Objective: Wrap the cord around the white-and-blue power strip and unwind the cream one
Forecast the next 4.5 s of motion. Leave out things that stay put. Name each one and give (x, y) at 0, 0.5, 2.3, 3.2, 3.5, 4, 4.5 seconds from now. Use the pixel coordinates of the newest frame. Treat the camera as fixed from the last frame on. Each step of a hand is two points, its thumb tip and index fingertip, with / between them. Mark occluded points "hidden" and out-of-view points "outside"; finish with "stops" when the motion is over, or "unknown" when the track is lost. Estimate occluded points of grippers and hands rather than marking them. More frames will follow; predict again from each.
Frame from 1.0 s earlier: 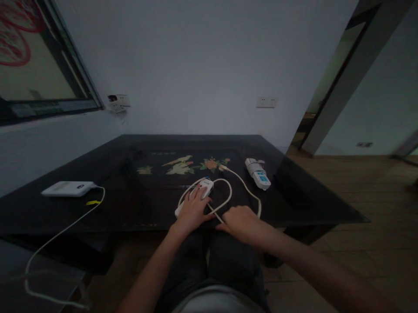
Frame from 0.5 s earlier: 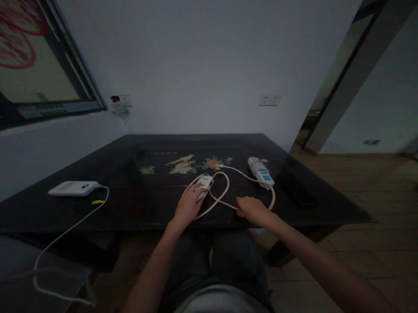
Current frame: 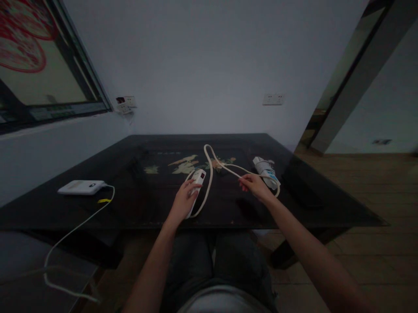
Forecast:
right hand: (237, 179)/(239, 183) (227, 177)/(229, 177) (223, 192)/(223, 194) (195, 257)/(200, 257) (218, 224)/(209, 215) (243, 175)/(247, 171) unknown

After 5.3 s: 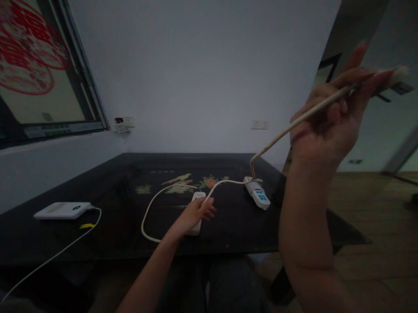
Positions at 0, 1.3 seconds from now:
left hand: (214, 200)/(216, 204) (194, 223)/(195, 223)

